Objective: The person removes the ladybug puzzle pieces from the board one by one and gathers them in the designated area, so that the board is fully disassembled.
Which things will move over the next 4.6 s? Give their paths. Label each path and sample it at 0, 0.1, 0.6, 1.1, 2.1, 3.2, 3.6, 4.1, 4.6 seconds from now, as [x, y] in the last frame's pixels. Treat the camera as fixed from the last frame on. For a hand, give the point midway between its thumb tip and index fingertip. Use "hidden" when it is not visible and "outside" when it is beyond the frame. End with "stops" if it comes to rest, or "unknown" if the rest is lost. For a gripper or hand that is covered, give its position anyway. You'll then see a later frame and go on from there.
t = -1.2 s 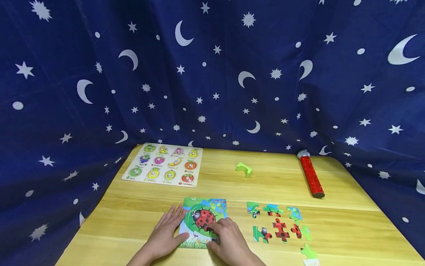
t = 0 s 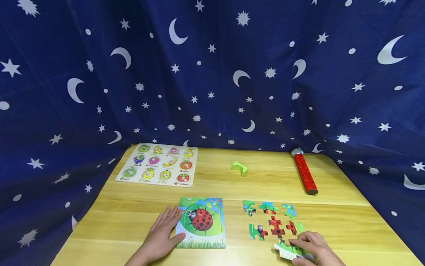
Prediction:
right hand: [297, 254] [295, 254] [292, 252] [293, 254] [294, 256] [296, 233] [214, 242] [192, 242] [192, 243]

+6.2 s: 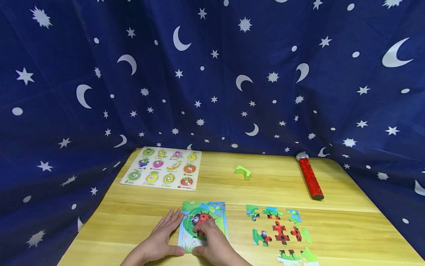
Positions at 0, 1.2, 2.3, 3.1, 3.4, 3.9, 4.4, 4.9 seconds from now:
green and white grass corner puzzle piece: [188, 242] [204, 236] [265, 256] [263, 260] [262, 254] stops
right hand: [195, 247] [211, 242] [276, 262] [273, 265] [271, 260] [270, 259] [265, 240] [264, 237]

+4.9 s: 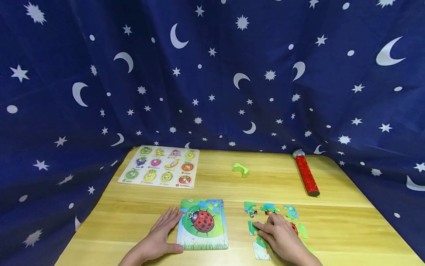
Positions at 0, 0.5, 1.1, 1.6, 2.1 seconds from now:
right hand: [262, 233] [271, 252] [277, 261] [274, 263] [265, 261]

